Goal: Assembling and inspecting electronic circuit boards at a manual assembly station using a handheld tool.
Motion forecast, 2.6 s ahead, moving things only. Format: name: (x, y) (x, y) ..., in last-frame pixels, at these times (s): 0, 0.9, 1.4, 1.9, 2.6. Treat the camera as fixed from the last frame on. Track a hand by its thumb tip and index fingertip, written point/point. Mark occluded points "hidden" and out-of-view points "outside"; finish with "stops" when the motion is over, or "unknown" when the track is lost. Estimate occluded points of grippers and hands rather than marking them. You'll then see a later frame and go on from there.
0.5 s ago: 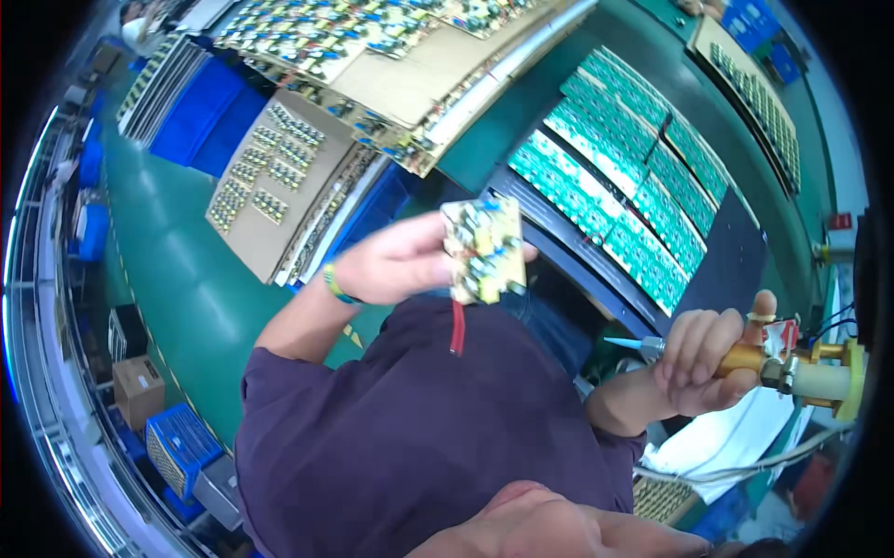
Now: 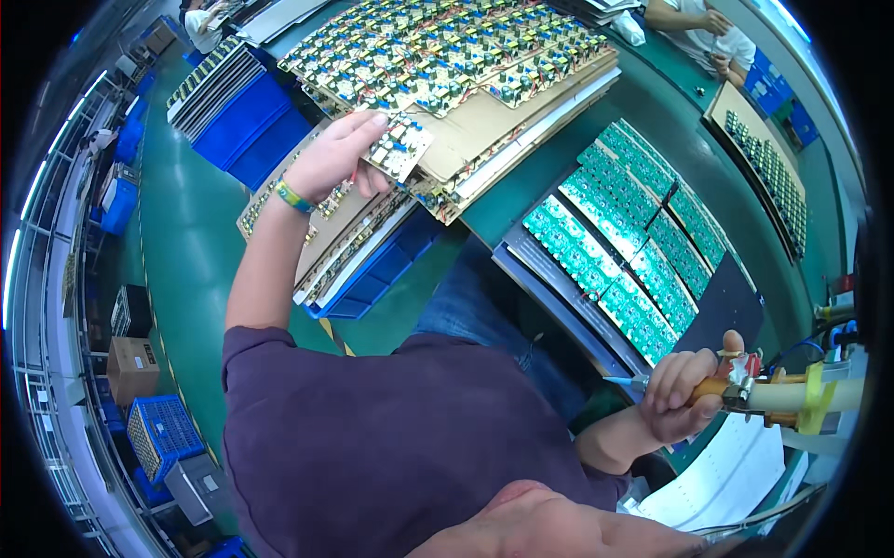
small circuit board with red wire: (398, 146) (401, 128) (411, 124) (411, 123) (422, 114)
left hand: (386, 118)/(395, 131) (403, 150)/(387, 104) (418, 146)/(394, 102) (415, 138)/(408, 87) (422, 129)/(426, 71)

